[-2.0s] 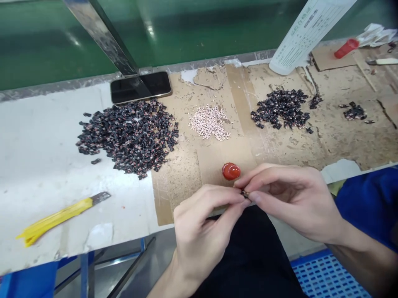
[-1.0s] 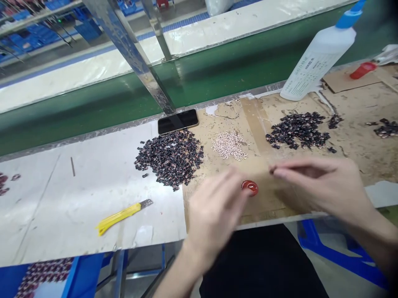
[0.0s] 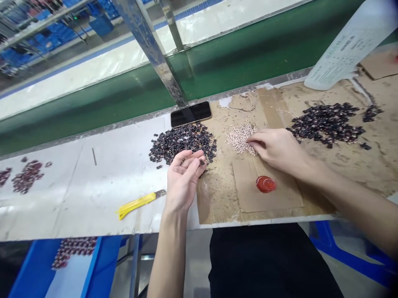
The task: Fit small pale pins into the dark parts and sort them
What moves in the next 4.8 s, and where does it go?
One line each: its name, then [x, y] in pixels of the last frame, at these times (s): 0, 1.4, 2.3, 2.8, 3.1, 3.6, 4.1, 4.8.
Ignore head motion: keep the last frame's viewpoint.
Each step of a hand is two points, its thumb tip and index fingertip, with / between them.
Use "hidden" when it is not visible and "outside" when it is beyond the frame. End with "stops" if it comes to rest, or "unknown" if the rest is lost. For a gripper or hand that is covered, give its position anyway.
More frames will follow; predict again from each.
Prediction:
small dark part: [202, 161] hidden hidden hidden hidden hidden [284, 189] [294, 194]
small pale pin: hidden hidden [280, 182] [291, 186] [280, 187] [274, 188] [303, 189] [301, 194]
left hand: [201, 157]/[193, 154] [271, 180]/[279, 172] [272, 187]/[281, 187] [271, 194]/[280, 191] [242, 189]/[247, 177] [238, 187]/[242, 174] [281, 190]/[288, 184] [290, 196]/[294, 192]
right hand: [252, 142]/[246, 148] [275, 176]/[284, 155] [283, 186]/[282, 187] [292, 189]/[294, 192] [284, 189]/[283, 190] [279, 188]/[277, 188] [301, 189]/[305, 195] [300, 196]/[307, 200]

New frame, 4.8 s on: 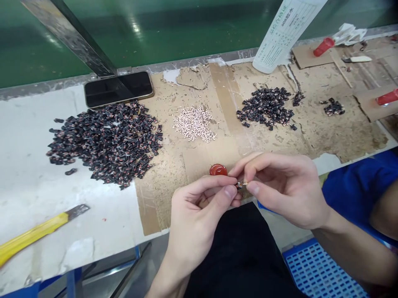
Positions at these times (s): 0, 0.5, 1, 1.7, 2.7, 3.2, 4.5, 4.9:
small pale pin: hidden hidden hidden hidden hidden hidden [217, 164] [226, 179]
left hand: [236, 187]/[239, 183] [234, 189]/[238, 187] [237, 187]/[238, 187] [249, 188]/[221, 191] [140, 153]/[138, 147] [146, 162]/[143, 157] [212, 168]/[220, 173] [215, 184]/[226, 187]
right hand: [245, 185]/[250, 191] [242, 189]/[242, 194] [243, 184]/[240, 179] [240, 193]/[234, 189] [194, 130]/[192, 133] [196, 124]/[191, 129] [218, 167]/[217, 165] [228, 181]/[225, 184]

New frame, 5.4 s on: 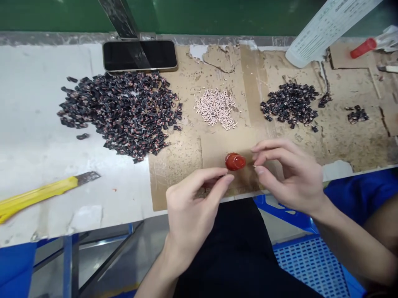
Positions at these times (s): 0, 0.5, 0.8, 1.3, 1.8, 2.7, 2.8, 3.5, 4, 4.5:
small dark part: hidden hidden [230, 169] [260, 180] [260, 184] [276, 176] [279, 180] [295, 193] [290, 198] [283, 123]
small pale pin: [254, 166] [243, 165] [256, 167] [270, 178] [265, 182] [278, 173] [281, 177] [296, 189] hidden hidden
left hand: [227, 178]/[229, 175] [219, 174]/[222, 167] [226, 172]/[234, 167] [258, 176]/[259, 171] [256, 180]/[256, 179] [265, 180]/[251, 182] [271, 184]/[253, 189] [293, 194]/[262, 190] [270, 193]/[262, 190] [211, 140]/[205, 124]
right hand: [256, 167]/[256, 169] [248, 165]/[246, 167] [256, 167]/[257, 171] [266, 179]/[272, 184] [264, 183]/[270, 189] [270, 195]/[288, 165] [271, 199]/[291, 171] unknown

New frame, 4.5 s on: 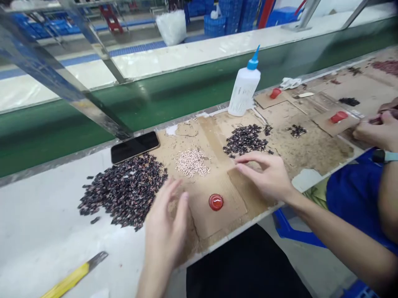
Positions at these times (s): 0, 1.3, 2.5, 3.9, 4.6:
small dark part: hidden [156, 189] hidden hidden [189, 215]
left hand: [188, 194]/[184, 182] [155, 192]/[153, 192] [202, 208]/[208, 207] [193, 222]/[191, 211] [189, 220]/[189, 211]
right hand: [239, 166]/[237, 165] [194, 164]/[190, 171] [205, 210]/[210, 193] [230, 204]/[226, 207] [227, 204]/[224, 207]

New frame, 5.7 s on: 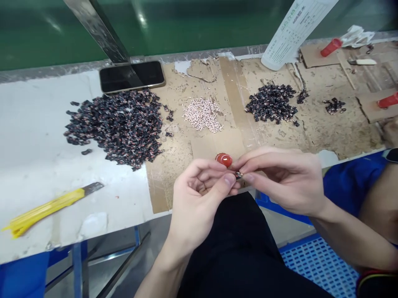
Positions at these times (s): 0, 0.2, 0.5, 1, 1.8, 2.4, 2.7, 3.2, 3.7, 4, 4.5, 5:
small dark part: [238, 175] [235, 175] [235, 172] [254, 128] hidden hidden hidden hidden hidden hidden hidden hidden
small dark part: hidden hidden hidden hidden hidden [154, 137] hidden hidden hidden hidden hidden [200, 168]
small pale pin: hidden hidden hidden hidden hidden hidden hidden hidden [227, 148] [228, 154] [234, 173] [231, 163]
left hand: [235, 175]/[228, 173] [236, 174]/[222, 176] [239, 171]/[211, 188] [151, 126]/[157, 119] [136, 126]/[135, 123] [157, 138]/[153, 135] [172, 140]/[169, 136] [219, 146]/[231, 138] [224, 152]/[229, 155] [228, 156]/[231, 162] [236, 175]/[238, 180] [204, 172]/[201, 166]
right hand: [244, 176]/[241, 178] [242, 180]/[240, 172] [243, 172]/[239, 173] [260, 131]/[258, 128] [209, 120]/[204, 126] [209, 114]/[202, 117] [210, 113]/[205, 112] [226, 147]/[229, 132] [227, 152]/[226, 154] [231, 157]/[226, 157] [234, 174]/[234, 178] [237, 162]/[233, 164]

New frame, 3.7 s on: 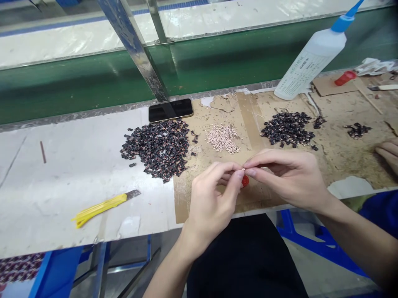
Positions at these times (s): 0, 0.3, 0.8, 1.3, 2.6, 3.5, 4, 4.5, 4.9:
small dark part: hidden hidden hidden [220, 185] [252, 187] [251, 188] [264, 180] [280, 147] hidden
small pale pin: [244, 170] [245, 174] [251, 192] [248, 183] [258, 185] [253, 187] hidden hidden hidden
left hand: [242, 172]/[247, 175] [245, 176]/[248, 182] [252, 194]/[254, 198] [224, 188]/[222, 183] [251, 188]/[248, 185] [248, 190]/[244, 189] [282, 190]/[254, 194] [148, 165]/[151, 156] [134, 168]/[139, 166]
right hand: [245, 173]/[244, 175] [248, 177]/[244, 177] [251, 193]/[251, 196] [254, 182]/[250, 184] [259, 186]/[259, 186] [253, 192]/[254, 188] unknown

